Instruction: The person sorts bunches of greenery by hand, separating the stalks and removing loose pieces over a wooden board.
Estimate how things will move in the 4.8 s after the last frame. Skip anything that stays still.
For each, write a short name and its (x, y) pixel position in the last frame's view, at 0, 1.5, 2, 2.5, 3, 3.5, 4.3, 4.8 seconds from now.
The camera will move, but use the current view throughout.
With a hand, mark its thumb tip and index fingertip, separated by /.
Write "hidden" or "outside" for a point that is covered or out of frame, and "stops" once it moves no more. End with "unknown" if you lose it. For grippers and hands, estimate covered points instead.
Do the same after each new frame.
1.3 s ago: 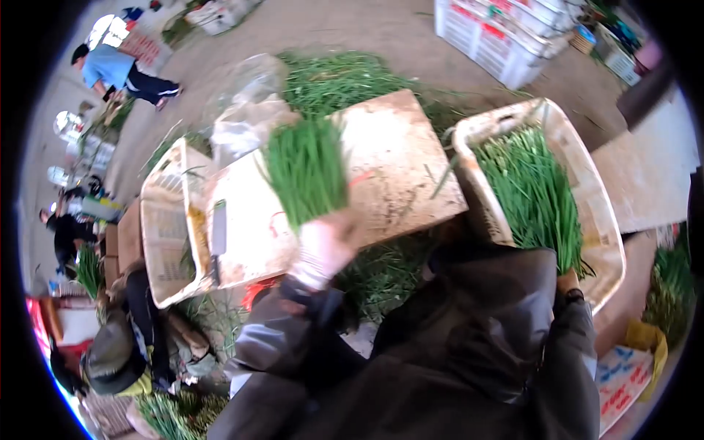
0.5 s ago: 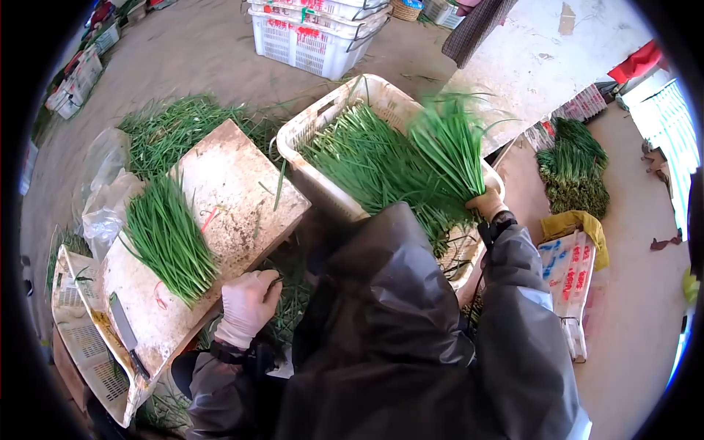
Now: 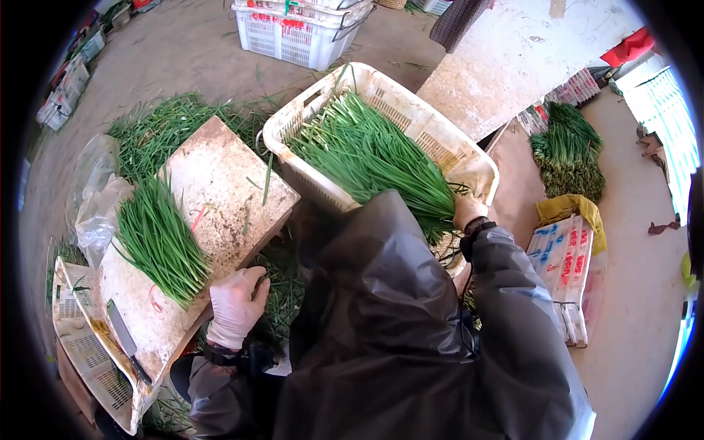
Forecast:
large bunch of long green chives: (409, 178) (429, 186) (428, 187) (468, 81) (420, 187) (83, 82) (77, 320) (78, 332)
left hand: (265, 280)/(263, 272) (246, 289)/(241, 283) (256, 297)/(250, 290) (251, 296)/(245, 297) (245, 298)/(237, 291) (212, 305)/(204, 275) (104, 340)/(99, 292) (109, 339)/(110, 313)
right hand: (458, 216)/(458, 204) (478, 247)/(493, 215) (491, 231)/(487, 203) (508, 138)/(503, 115) (396, 92)/(384, 53) (180, 132)/(152, 93) (146, 344)/(109, 308) (141, 399)/(106, 340)

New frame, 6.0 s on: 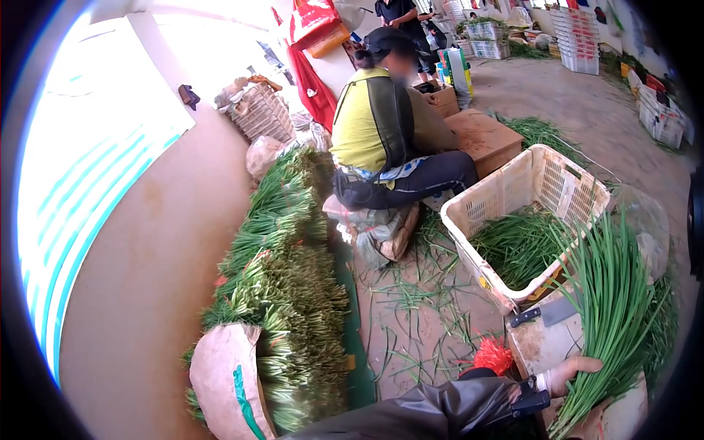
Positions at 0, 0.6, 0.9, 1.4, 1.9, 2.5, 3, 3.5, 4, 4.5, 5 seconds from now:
large bunch of long green chives: (611, 308) (606, 322) (635, 346) (605, 439) (608, 426) (617, 421) (608, 430) stops
left hand: (586, 387)/(601, 365) (599, 377)/(610, 371) (614, 419)/(626, 401) outside outside outside outside outside outside (581, 439)/(581, 438) outside
right hand: (578, 359)/(596, 349) (603, 395)/(616, 390) outside/(608, 421) outside outside (606, 428)/(612, 427) unknown

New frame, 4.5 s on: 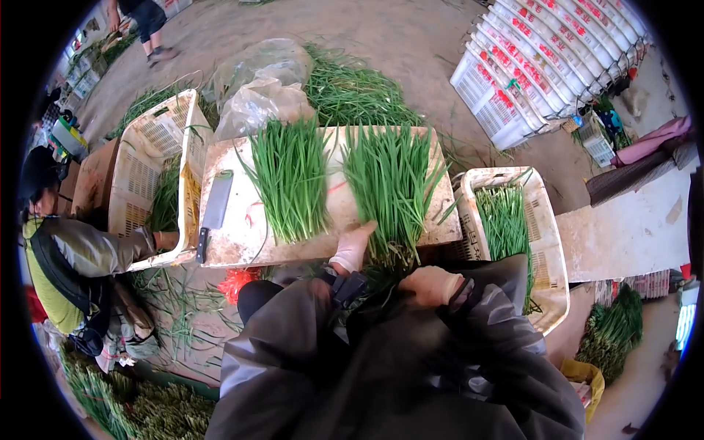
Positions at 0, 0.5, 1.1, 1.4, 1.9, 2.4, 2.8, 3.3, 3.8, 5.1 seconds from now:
loose chive leaf: hidden hidden (403, 100) (497, 138) hidden hidden hidden hidden hidden hidden
left hand: (371, 221)/(373, 218) (378, 237)/(370, 228) (374, 235)/(369, 229) (373, 231)/(372, 226) (373, 235)/(370, 234) (377, 237)/(373, 226) (363, 226)/(366, 226) (364, 232)/(369, 236) (376, 252)/(372, 243) (383, 262)/(378, 255)
right hand: (401, 294)/(400, 287) (356, 178)/(353, 160) (399, 103)/(396, 107) (486, 141)/(477, 146) (387, 276)/(397, 272) (392, 251)/(394, 253) (390, 313)/(391, 310) (366, 266)/(358, 270) (370, 268)/(367, 272) (397, 250)/(400, 252)

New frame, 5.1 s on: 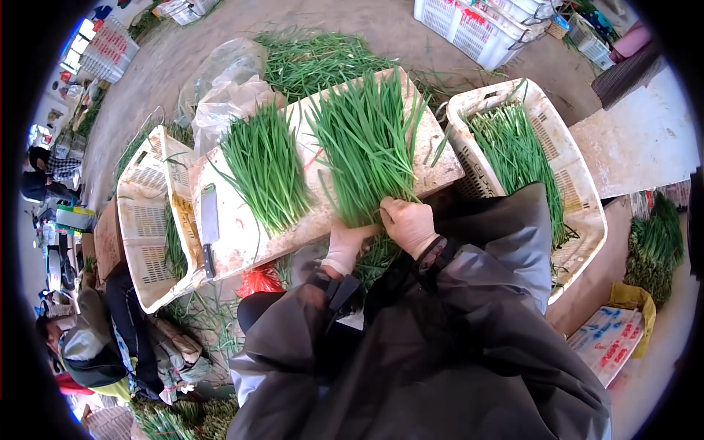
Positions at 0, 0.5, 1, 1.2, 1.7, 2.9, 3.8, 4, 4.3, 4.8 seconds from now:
small handful of green chives: (350, 176) (344, 172) (340, 174) (340, 173) (336, 173) (341, 178) (342, 179) (325, 178) (331, 179) (333, 180)
left hand: (375, 225)/(369, 219) (352, 224)/(356, 219) (344, 234)/(350, 217) (343, 231)/(350, 218) (347, 225)/(343, 215) (355, 237)/(354, 219) (355, 249)/(352, 222) (344, 241)/(340, 221) (346, 238)/(347, 225) (355, 235)/(355, 227)
right hand: (384, 209)/(388, 209) (399, 258)/(402, 253) (369, 249)/(376, 257) (362, 246)/(368, 243) (376, 263)/(382, 260) (361, 232)/(362, 241) (360, 225)/(358, 234) (372, 251)/(377, 253) (398, 224)/(412, 226) (397, 213)/(404, 210)

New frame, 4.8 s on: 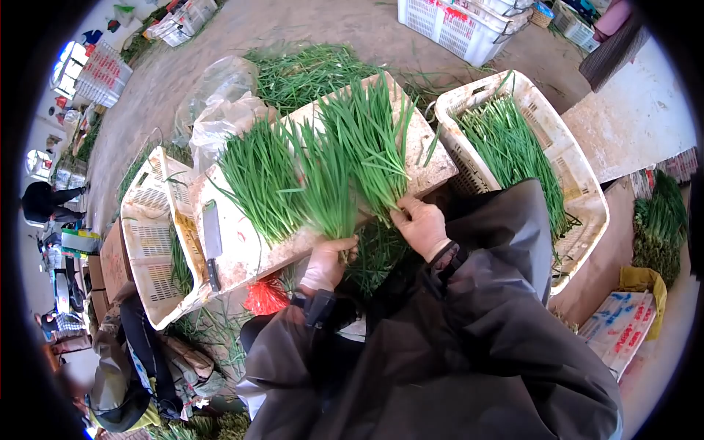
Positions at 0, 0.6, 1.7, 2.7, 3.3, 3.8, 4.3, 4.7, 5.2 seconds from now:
small handful of green chives: (327, 187) (337, 179) (333, 175) (334, 180) (339, 181) (340, 179) (344, 179) (336, 180) (313, 172)
left hand: (352, 239)/(352, 231) (363, 229)/(356, 215) (358, 219)/(353, 213) (351, 221)/(356, 217) (360, 229)/(357, 216) (363, 228)/(358, 218) (368, 231)/(359, 216) (362, 230)/(355, 214) (344, 217)/(347, 216)
right hand: (391, 214)/(398, 211) (368, 248)/(376, 244) (364, 241)/(375, 239) (361, 238)/(362, 248) (360, 244)/(367, 237) (371, 228)/(374, 227) (369, 235)/(372, 236) (369, 246)/(374, 244) (398, 259)/(405, 257)

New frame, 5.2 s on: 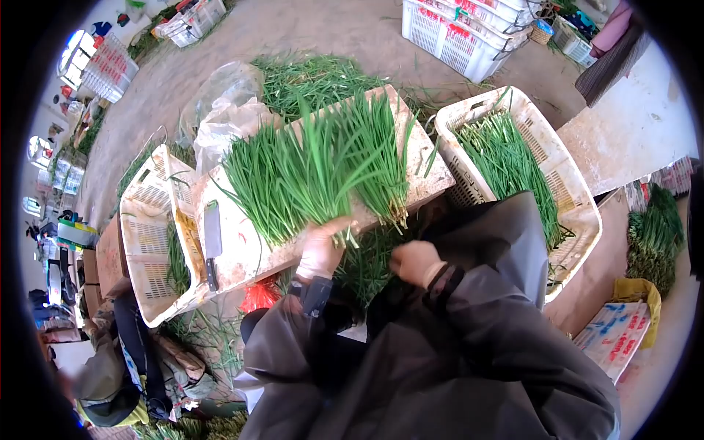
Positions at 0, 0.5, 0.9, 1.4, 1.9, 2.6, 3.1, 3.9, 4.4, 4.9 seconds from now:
small handful of green chives: (319, 176) (323, 180) (308, 182) (334, 184) (344, 184) (336, 187) (341, 191) (332, 190) (326, 187) (330, 182)
left hand: (346, 220)/(349, 219) (349, 220)/(350, 212) (344, 212)/(346, 209) (360, 222)/(363, 219) (366, 227)/(366, 219) (358, 224)/(359, 217) (364, 238)/(360, 221) (361, 237)/(363, 232) (356, 232)/(357, 229) (364, 223)/(366, 219)
right hand: (396, 264)/(403, 263) (401, 194)/(410, 194) (407, 196)/(403, 204) (370, 240)/(370, 239) (373, 233)/(374, 237) (386, 246)/(384, 244) (375, 236)/(371, 231) (380, 216)/(384, 210) (380, 174)/(384, 167) (388, 190)/(382, 192)

